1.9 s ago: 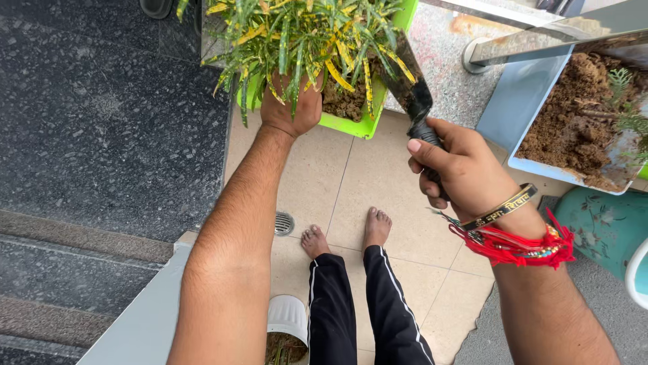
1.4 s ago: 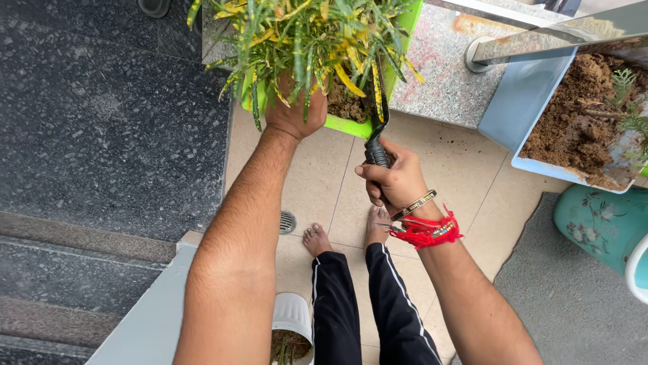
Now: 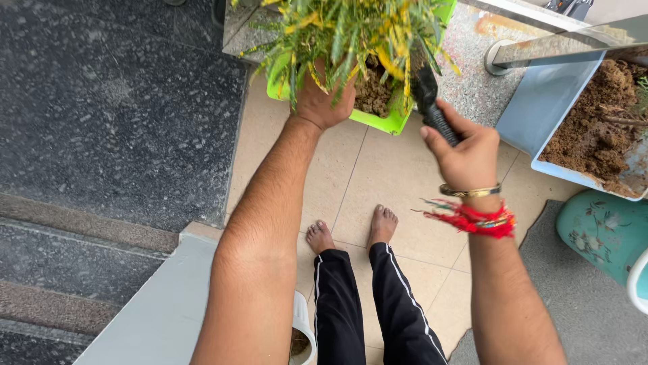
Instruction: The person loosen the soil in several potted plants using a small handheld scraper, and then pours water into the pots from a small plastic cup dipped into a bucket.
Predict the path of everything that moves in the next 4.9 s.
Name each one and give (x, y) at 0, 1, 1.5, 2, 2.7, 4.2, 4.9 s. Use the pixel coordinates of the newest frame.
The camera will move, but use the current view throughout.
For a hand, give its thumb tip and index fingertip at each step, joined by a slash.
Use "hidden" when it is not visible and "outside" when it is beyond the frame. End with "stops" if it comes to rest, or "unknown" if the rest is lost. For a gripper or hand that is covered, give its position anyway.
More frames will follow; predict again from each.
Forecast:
metal scraper with black handle: (426, 93) (453, 41) (452, 44) (416, 127) (435, 131) (481, 145) (461, 98)
left hand: (349, 90)/(345, 64) (345, 84)/(347, 63) (341, 86)/(344, 63) (336, 90)/(340, 58) stops
right hand: (423, 126)/(442, 97) (466, 77)/(474, 49) (467, 76)/(476, 44) (413, 173)/(420, 164) (463, 170)/(465, 144) (508, 190)/(495, 183) (465, 160)/(466, 133)

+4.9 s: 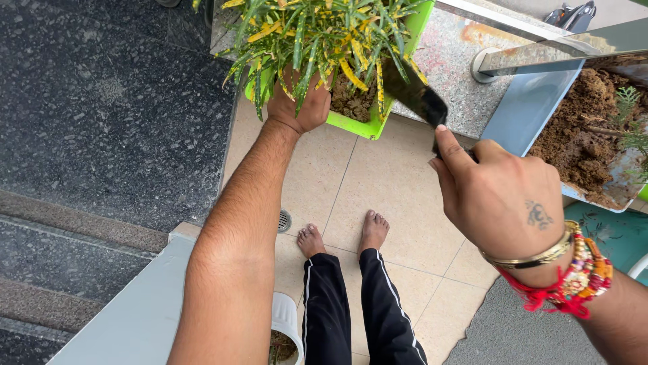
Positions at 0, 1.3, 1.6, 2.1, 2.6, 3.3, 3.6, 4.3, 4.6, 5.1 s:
metal scraper with black handle: (427, 104) (421, 103) (397, 113) (403, 138) (401, 131) (391, 131) (379, 123) (378, 166) (368, 151) (361, 146)
left hand: (322, 91)/(326, 69) (318, 90)/(325, 64) (316, 94)/(328, 59) (317, 87)/(323, 59) (309, 86)/(319, 46) (310, 94)/(322, 54) (312, 91)/(323, 56) (288, 102)/(307, 76) (294, 110)/(315, 89) (292, 101)/(311, 74)
right hand: (431, 167)/(434, 139) (430, 138)/(431, 115) (397, 155)/(406, 132) (392, 189)/(411, 180) (403, 184)/(424, 162) (395, 176)/(410, 157) (382, 171)/(398, 146) (404, 186)/(406, 155) (386, 163)/(390, 142) (378, 150)/(387, 137)

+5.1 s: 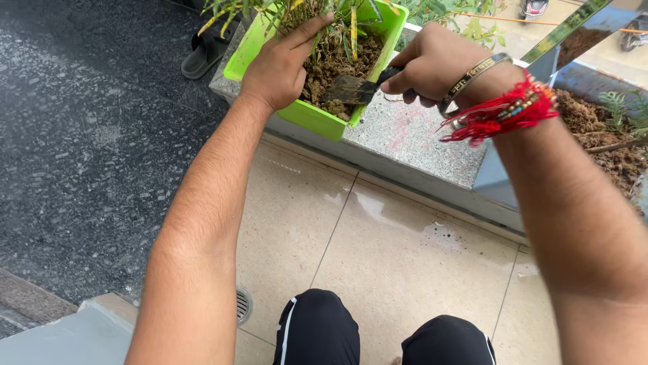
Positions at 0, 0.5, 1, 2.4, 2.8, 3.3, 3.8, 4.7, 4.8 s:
metal scraper with black handle: (364, 92) (363, 91) (365, 93) (376, 49) (374, 45) (371, 41) (391, 85) (397, 123) (411, 145)
left hand: (298, 66)/(321, 33) (291, 63)/(309, 45) (293, 63)/(308, 46) (297, 62)/(321, 33) (293, 59)/(314, 30) (291, 61)/(306, 41) (291, 57)/(309, 25) (288, 50)/(310, 16) (286, 46)/(312, 17)
right hand: (385, 88)/(396, 87) (383, 91)/(388, 85) (384, 93)/(390, 86) (391, 52)/(403, 36) (371, 50)/(387, 31) (374, 71)/(396, 70) (405, 151)/(407, 113) (442, 159)/(408, 164) (452, 180)/(417, 183)

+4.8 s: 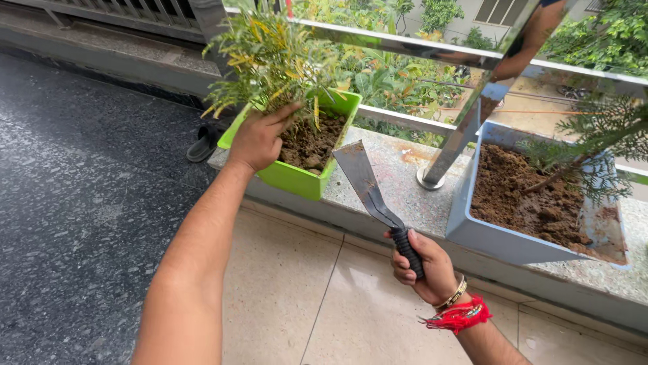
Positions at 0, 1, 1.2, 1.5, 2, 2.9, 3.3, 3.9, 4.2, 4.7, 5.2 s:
metal scraper with black handle: (376, 205) (474, 295) (504, 336) outside outside outside outside outside (321, 359) (294, 334) (313, 307)
teal bucket with white rim: hidden outside outside outside outside outside outside (393, 347) (374, 321) (350, 302) (350, 302)
clear patterned plastic cup: hidden outside outside outside outside outside outside outside outside outside (347, 296)
left hand: (276, 140)/(295, 121) (508, 361)/(503, 346) outside outside outside outside outside outside outside outside (323, 321)/(313, 334)
right hand: (412, 230)/(385, 236) outside/(511, 353) outside outside outside outside outside outside outside outside (357, 281)/(356, 277)

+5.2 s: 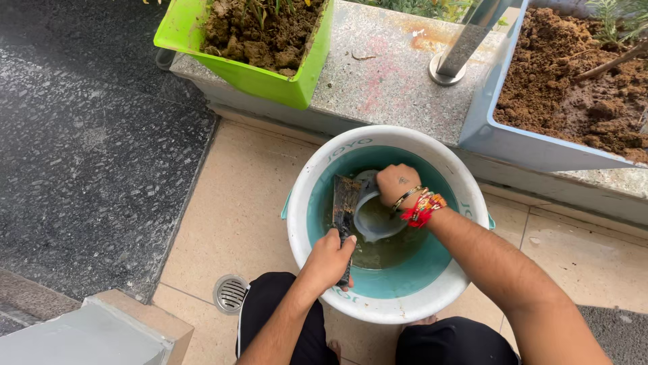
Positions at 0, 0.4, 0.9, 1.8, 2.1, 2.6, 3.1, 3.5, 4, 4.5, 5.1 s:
metal scraper with black handle: (343, 223) (348, 212) (370, 218) (354, 236) stops
clear patterned plastic cup: (377, 208) (400, 196) (393, 162) outside outside outside outside outside outside (428, 87) (397, 187)
left hand: (355, 236)/(346, 249) (368, 230)/(355, 239) (382, 226)/(373, 236) (287, 143)/(285, 123) (234, 30)/(219, 8) (248, 43)/(250, 47) (250, 47)/(251, 51) (252, 44)/(254, 50) (250, 45)/(252, 46) (256, 48)/(254, 54) (253, 51)/(252, 56)
right hand: (387, 192)/(385, 188) (408, 177)/(413, 170) (407, 169)/(416, 167) outside outside outside outside outside outside (444, 84)/(459, 83) (412, 197)/(417, 194)

